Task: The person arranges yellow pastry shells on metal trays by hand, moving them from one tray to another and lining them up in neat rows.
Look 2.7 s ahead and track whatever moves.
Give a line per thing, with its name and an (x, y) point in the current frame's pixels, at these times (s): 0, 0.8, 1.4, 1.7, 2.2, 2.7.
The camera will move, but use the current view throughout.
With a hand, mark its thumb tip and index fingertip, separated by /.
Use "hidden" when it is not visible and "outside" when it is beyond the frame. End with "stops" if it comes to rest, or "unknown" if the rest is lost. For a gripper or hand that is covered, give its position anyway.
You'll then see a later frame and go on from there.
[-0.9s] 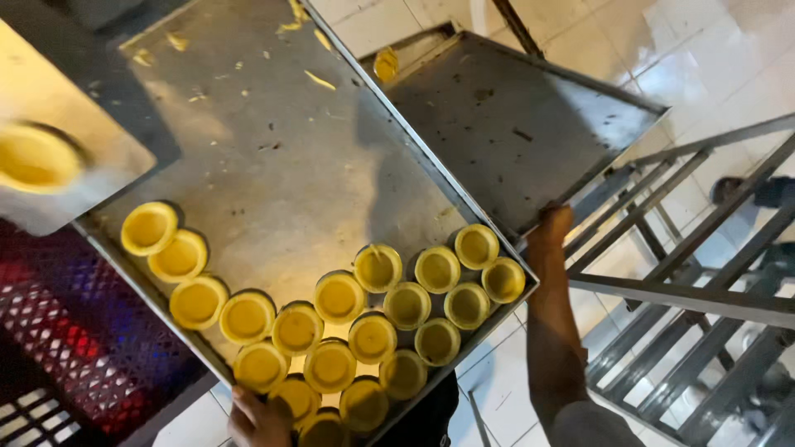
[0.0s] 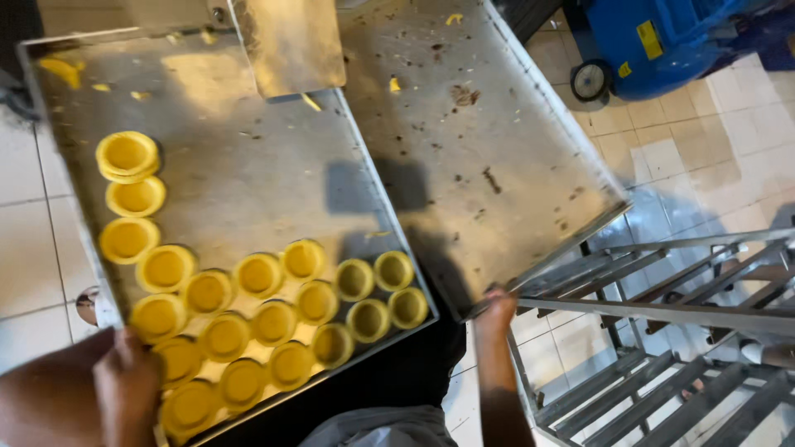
mostly empty stained metal tray: (472, 149) (464, 160) (463, 153) (457, 159) (460, 145) (460, 145)
yellow pastry shell: hidden hidden hidden (414, 166) (409, 170) (334, 172)
yellow pastry shell: hidden (426, 187) (426, 187) (426, 187) (426, 187) (432, 217)
left hand: (143, 351)/(141, 350) (126, 348)/(141, 386) (108, 350)/(137, 374) (145, 361)/(137, 370) (96, 182)/(62, 164) (119, 138)/(107, 132)
right hand: (489, 295)/(496, 295) (471, 321)/(473, 320) (563, 124)/(606, 111) (546, 118)/(548, 147) (413, 168)/(415, 155) (425, 236)/(426, 200)

